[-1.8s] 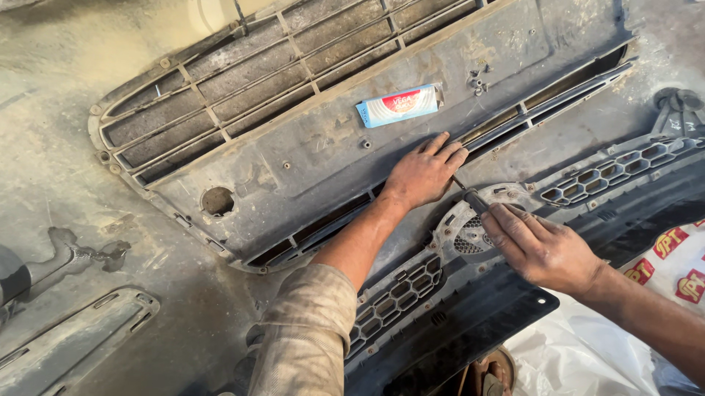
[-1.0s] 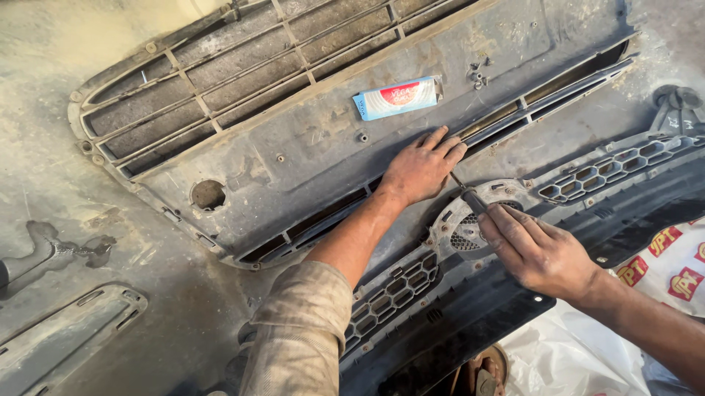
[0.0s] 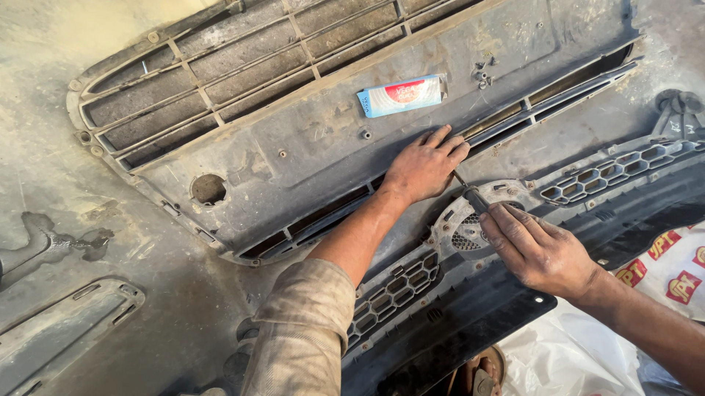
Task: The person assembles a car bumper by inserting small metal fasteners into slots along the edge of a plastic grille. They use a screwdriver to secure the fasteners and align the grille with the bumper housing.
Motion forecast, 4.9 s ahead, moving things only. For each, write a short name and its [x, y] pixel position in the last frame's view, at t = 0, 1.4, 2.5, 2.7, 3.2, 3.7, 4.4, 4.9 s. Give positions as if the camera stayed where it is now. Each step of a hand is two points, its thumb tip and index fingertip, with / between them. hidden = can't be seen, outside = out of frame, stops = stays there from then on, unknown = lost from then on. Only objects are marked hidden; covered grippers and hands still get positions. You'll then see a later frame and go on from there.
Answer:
black-handled screwdriver: [476, 200] [491, 172] [495, 171] [498, 167] [500, 170] [479, 169] [489, 167] [484, 166]
right hand: [509, 239]/[486, 216] [502, 188]/[522, 171] [527, 177]/[499, 161] [505, 171]/[526, 181] [506, 172]/[519, 175] [516, 180]/[489, 170] [517, 172]/[497, 157] [520, 167]/[503, 159]

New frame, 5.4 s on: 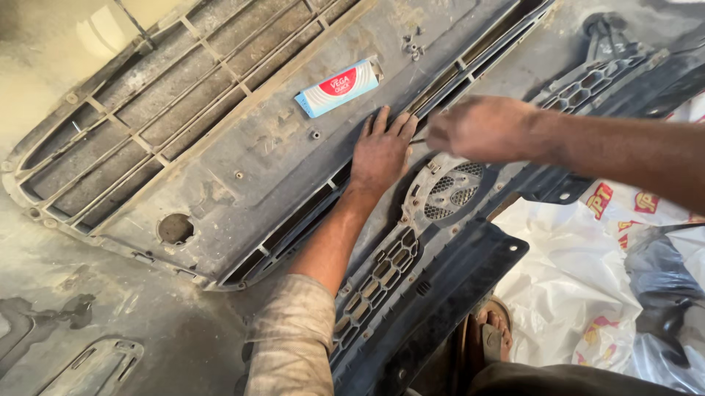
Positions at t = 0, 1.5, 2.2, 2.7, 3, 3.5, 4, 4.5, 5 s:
black-handled screwdriver: [434, 140] [390, 46] [447, 74] [486, 93] [529, 97] [562, 92] [559, 95] [556, 100] [538, 260]
small blue, white and red glue box: [337, 89] [337, 89] [337, 89] [337, 89] [337, 89] [337, 89] [283, 92] outside outside
left hand: [408, 150]/[412, 115] [388, 42]/[379, 46] [390, 59]/[396, 49] [375, 149]/[391, 103] [367, 149]/[378, 105] [364, 162]/[373, 143] [330, 128]/[328, 122] outside [318, 237]/[309, 199]
right hand: [470, 138]/[446, 130] [481, 118]/[479, 106] unknown

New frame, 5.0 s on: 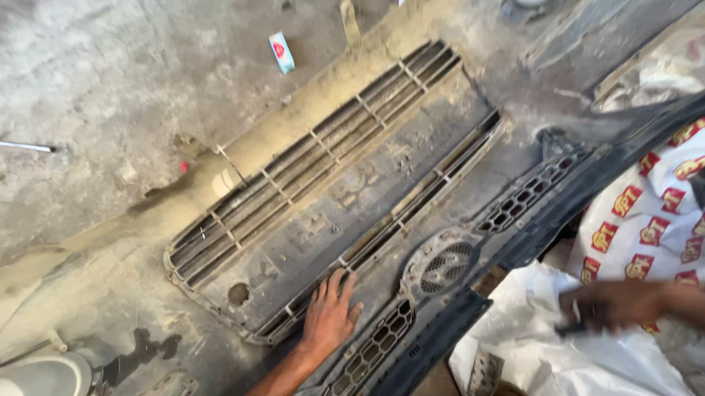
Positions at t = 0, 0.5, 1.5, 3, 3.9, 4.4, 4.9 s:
black-handled screwdriver: [575, 326] [560, 346] stops
narrow slatted plastic grille insert: [383, 233] [383, 233] [386, 230] [404, 215] [433, 190] stops
left hand: [360, 306]/[351, 275] [333, 288]/[329, 274] [421, 214]/[424, 207] [416, 213]/[418, 206] [419, 218]/[432, 210] [420, 213]/[430, 209] [430, 212]/[431, 209]
right hand: [593, 329]/[584, 324] [517, 301]/[501, 280] [454, 238]/[447, 230] [455, 193]/[448, 185] [443, 186]/[435, 186] stops

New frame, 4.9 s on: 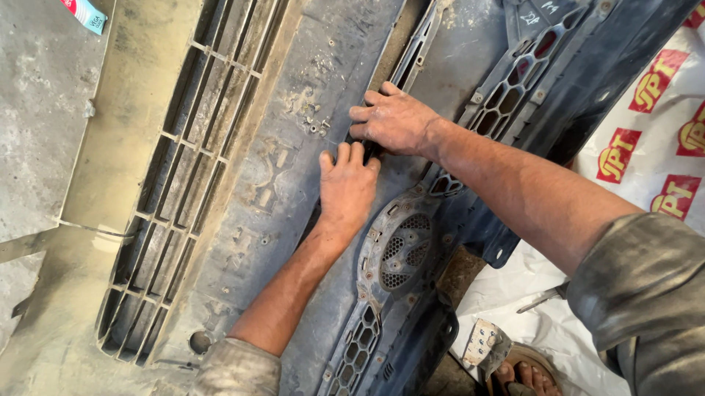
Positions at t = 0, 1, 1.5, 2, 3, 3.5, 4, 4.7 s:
black-handled screwdriver: [554, 294] [554, 294] [554, 294] [554, 294] [574, 293] [568, 284] [373, 242] [350, 229]
narrow slatted plastic grille insert: [361, 148] [355, 153] [350, 165] [333, 191] [321, 234] stops
left hand: [370, 175]/[370, 170] [362, 177]/[357, 159] [363, 173]/[362, 161] [350, 190]/[358, 165] [372, 172]/[376, 165] [91, 113]/[74, 92] [370, 234]/[368, 222] [366, 228]/[357, 205]
right hand: [375, 138]/[363, 139] [380, 128]/[362, 128] [382, 130]/[363, 130] [411, 126]/[407, 83] [594, 295]/[586, 285] [584, 299]/[580, 284] [393, 247]/[371, 225] [370, 233]/[350, 212]

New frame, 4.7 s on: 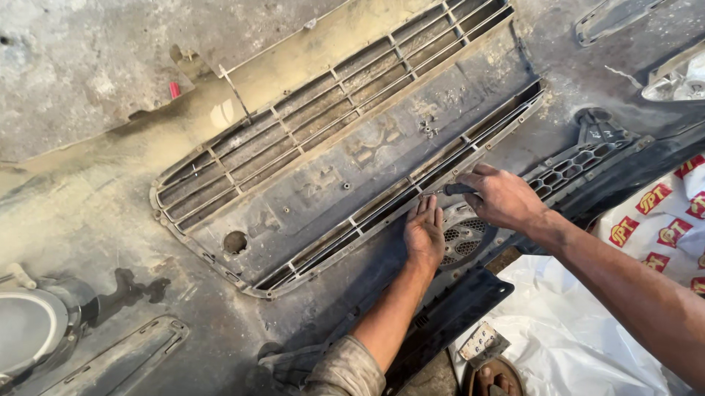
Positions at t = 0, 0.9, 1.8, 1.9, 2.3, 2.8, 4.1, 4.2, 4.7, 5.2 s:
black-handled screwdriver: [456, 189] [435, 183] [437, 186] [440, 178] [433, 185] [444, 183] [443, 185] [436, 183] [475, 177] [464, 183]
left hand: [428, 211]/[420, 193] [428, 210]/[428, 190] [428, 213]/[430, 188] [429, 214]/[430, 188] [430, 214]/[432, 190] [430, 215]/[432, 188] [437, 214]/[439, 190] [435, 214]/[438, 191] [449, 210]/[443, 196] [454, 209]/[432, 196]
right hand: [468, 199]/[456, 180] [438, 183]/[455, 178] [454, 187]/[456, 187] [459, 184]/[452, 181] [457, 183]/[464, 187] [464, 193]/[470, 191] [464, 191]/[468, 185] [462, 188]/[444, 168] [496, 183]/[488, 162] [484, 191]/[466, 173]

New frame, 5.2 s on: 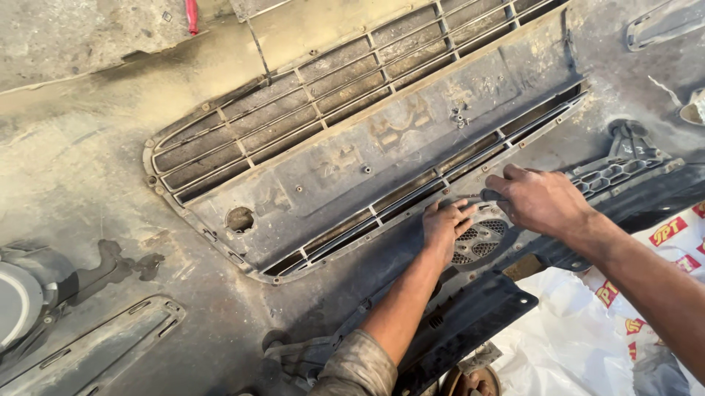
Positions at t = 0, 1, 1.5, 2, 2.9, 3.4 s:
black-handled screwdriver: [490, 195] [542, 196] [688, 281] [673, 370] [601, 385] [601, 385]
bunch of small metal screws: [458, 116] [458, 116] [458, 116] [458, 116] [424, 113] [405, 111]
left hand: [460, 216]/[436, 198] [471, 225]/[469, 214] [440, 218]/[437, 213] [433, 210]/[434, 207] [450, 137]/[441, 127] [416, 91]/[416, 97]
right hand: [505, 205]/[488, 183] [551, 204]/[546, 186] [674, 292]/[681, 272] [644, 373]/[635, 350] [584, 354]/[575, 334] [583, 343]/[575, 325]

